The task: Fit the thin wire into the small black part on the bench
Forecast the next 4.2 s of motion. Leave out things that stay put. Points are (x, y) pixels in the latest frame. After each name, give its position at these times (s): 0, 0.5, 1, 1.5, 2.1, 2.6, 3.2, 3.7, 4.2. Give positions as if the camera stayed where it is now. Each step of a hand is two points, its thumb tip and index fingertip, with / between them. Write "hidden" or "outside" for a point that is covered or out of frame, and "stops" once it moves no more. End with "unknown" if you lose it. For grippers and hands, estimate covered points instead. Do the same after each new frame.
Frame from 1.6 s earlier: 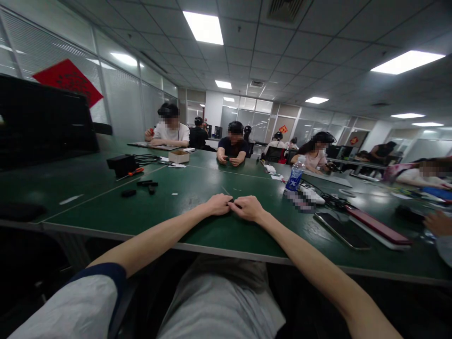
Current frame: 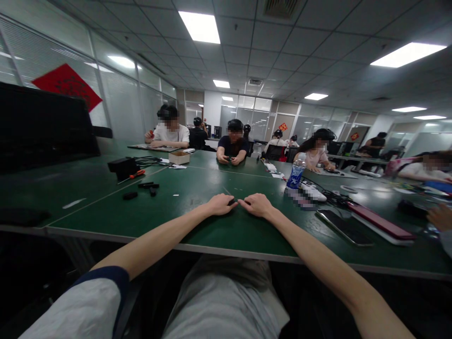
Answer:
right hand: (240, 202)/(248, 207) (239, 204)/(247, 207) (237, 208)/(243, 210) (241, 203)/(249, 208) (238, 206)/(247, 209) (239, 208)/(249, 211) (233, 212)/(240, 214) (240, 205)/(247, 209) (239, 205)/(247, 209)

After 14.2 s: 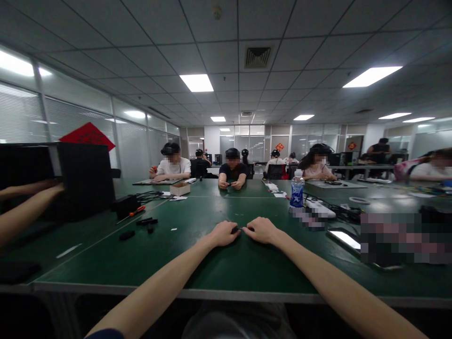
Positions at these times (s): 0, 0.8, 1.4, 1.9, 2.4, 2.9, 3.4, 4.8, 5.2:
thin metal wire tool with black handle: hidden (248, 229) (248, 219) (246, 227) (248, 227) (247, 228) stops
right hand: (244, 229)/(252, 234) (247, 231)/(254, 235) (245, 219)/(250, 225) (243, 229)/(249, 233) (245, 229)/(252, 232) (244, 231)/(252, 232) (244, 230)/(252, 231) (243, 230)/(250, 233) (242, 230)/(248, 233)

